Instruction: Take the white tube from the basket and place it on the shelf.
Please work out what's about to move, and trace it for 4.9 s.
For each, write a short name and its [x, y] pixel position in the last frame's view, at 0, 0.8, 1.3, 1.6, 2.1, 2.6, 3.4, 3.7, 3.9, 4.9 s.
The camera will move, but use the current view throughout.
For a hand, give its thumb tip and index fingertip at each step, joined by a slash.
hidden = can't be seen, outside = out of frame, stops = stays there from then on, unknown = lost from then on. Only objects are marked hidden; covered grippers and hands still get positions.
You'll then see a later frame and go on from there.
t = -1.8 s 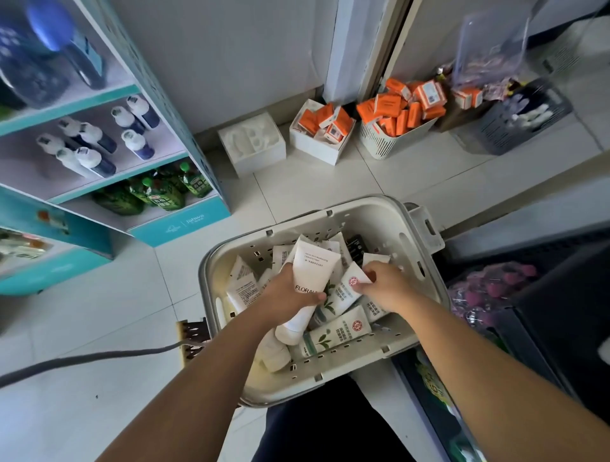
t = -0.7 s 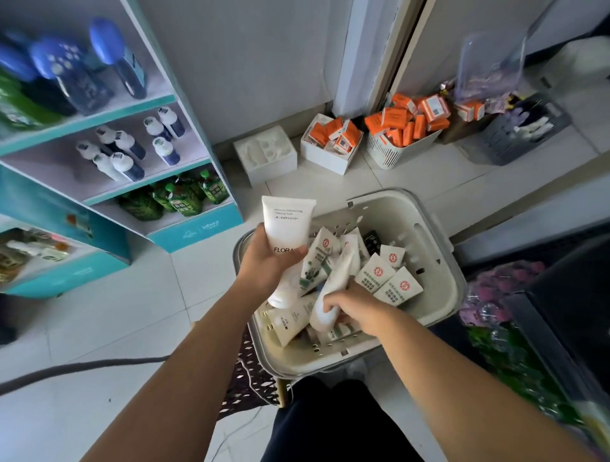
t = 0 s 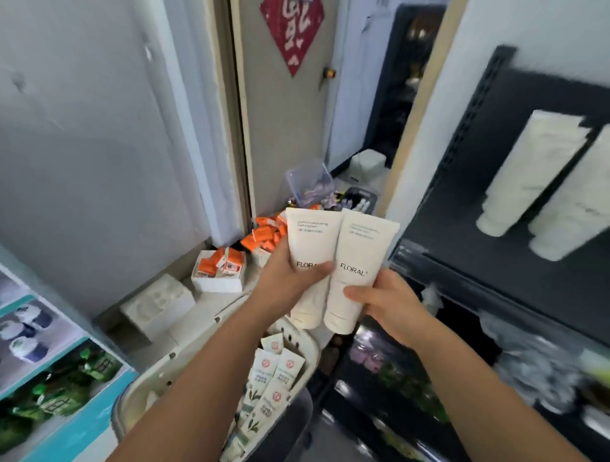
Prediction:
white FLORAL tube: [311, 262] [590, 229] [548, 204] [547, 202] [563, 205] stops
white FLORAL tube: [356, 270] outside outside outside outside stops
white tube with teal plant print: hidden hidden hidden hidden hidden hidden hidden [218, 360] [218, 360] [241, 339]
white tube with green leaf print: hidden hidden hidden hidden hidden hidden [262, 373] [262, 373] [262, 373] [265, 338]
left hand: [330, 265]/[313, 237] outside/[595, 197] [570, 219]/[547, 184] [571, 218]/[547, 184] [542, 265]/[517, 202] [407, 341]/[373, 272] [219, 371]/[199, 320] [223, 388]/[205, 351] [219, 390]/[203, 357] [241, 317]/[240, 306]
right hand: [344, 295]/[340, 265] outside [591, 252]/outside [585, 254]/outside outside [507, 357]/[502, 290] [261, 352]/[257, 304] [272, 363]/[273, 327] [270, 368]/[274, 352] [275, 316]/[280, 318]

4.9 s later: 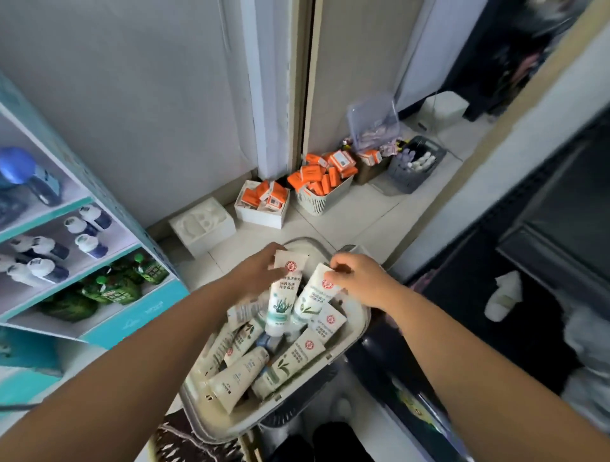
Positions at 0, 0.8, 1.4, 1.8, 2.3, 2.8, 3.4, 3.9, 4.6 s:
white tube with teal plant print: [284, 291] outside outside outside outside outside outside stops
white tube with green leaf print: [313, 297] outside outside outside outside outside outside stops
left hand: [288, 268]/[288, 256] outside unknown
right hand: [326, 276]/[332, 280] outside unknown

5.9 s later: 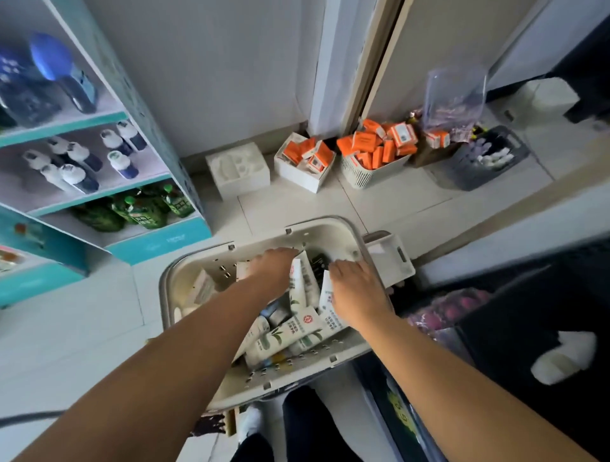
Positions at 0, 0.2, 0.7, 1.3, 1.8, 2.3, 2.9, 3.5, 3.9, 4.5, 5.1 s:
white tube with green leaf print: [297, 286] [297, 286] [295, 294] [291, 289] [299, 327] outside hidden hidden hidden outside outside
white tube with green leaf print: [327, 293] [327, 293] [328, 301] [330, 308] [355, 329] outside hidden hidden hidden hidden hidden
left hand: [276, 270]/[298, 249] [287, 275]/[301, 254] [286, 275]/[289, 275] [291, 278]/[299, 272] [332, 286]/[338, 282] unknown
right hand: [341, 290]/[333, 263] [344, 291]/[331, 256] [339, 292]/[327, 282] [337, 291]/[332, 284] [374, 294]/[370, 283] outside unknown

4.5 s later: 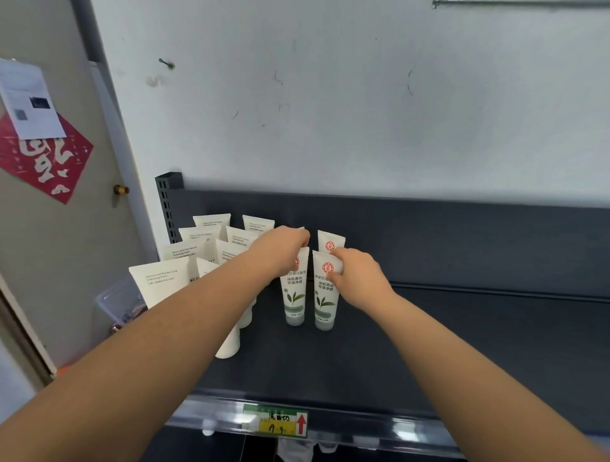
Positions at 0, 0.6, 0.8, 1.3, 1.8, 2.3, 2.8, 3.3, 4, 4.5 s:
white tube with green leaf print: [295, 288] [295, 281] [296, 275] stops
white tube with green leaf print: [326, 291] [324, 284] [324, 282] [325, 274] stops
left hand: [295, 262]/[301, 245] [296, 261]/[301, 245] [299, 254]/[303, 225] [275, 288]/[271, 237] [86, 442]/[59, 362] outside outside outside outside outside
right hand: [329, 270]/[328, 256] [329, 264]/[328, 249] [333, 251]/[334, 233] [336, 293]/[331, 251] [190, 385]/[174, 322] outside outside outside outside outside

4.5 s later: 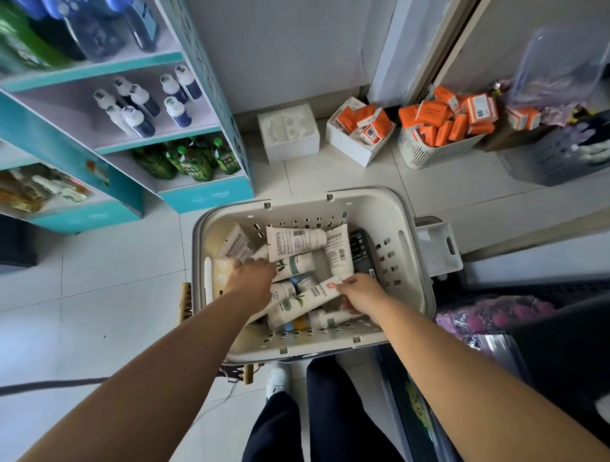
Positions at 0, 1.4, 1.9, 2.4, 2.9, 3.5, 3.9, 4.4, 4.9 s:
white tube with green leaf print: [294, 266] [301, 265] [311, 287] [316, 290] [309, 259] [404, 378] hidden hidden hidden
white tube with green leaf print: [307, 301] [330, 287] [342, 272] [346, 276] [361, 257] [515, 453] hidden hidden hidden
left hand: [261, 285]/[270, 271] [288, 279]/[288, 254] [314, 301]/[327, 295] [323, 282]/[307, 254] [316, 232]/[316, 217] [432, 309]/[454, 278] unknown
right hand: [339, 287]/[339, 290] [361, 280]/[360, 277] [371, 261]/[368, 260] [359, 268]/[360, 259] [387, 225]/[379, 223] outside/[588, 344] unknown

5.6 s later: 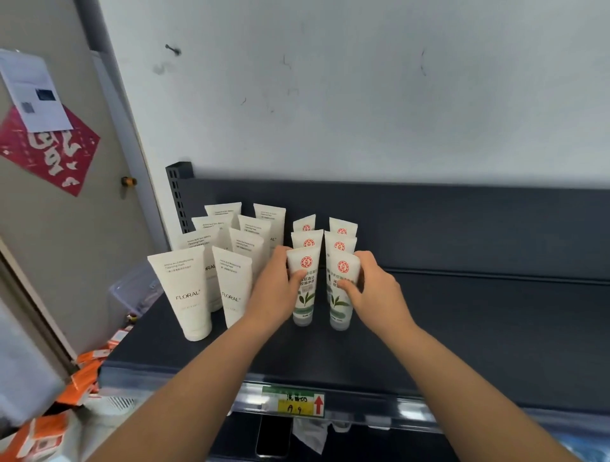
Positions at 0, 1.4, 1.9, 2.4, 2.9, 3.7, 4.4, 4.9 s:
white tube with green leaf print: [303, 286] [312, 276] [312, 276] hidden hidden hidden hidden hidden
left hand: [303, 269]/[296, 256] [209, 375]/[200, 323] outside outside outside outside outside outside
right hand: [340, 280]/[349, 263] [302, 324]/[290, 281] [106, 434]/[85, 371] outside outside outside outside outside

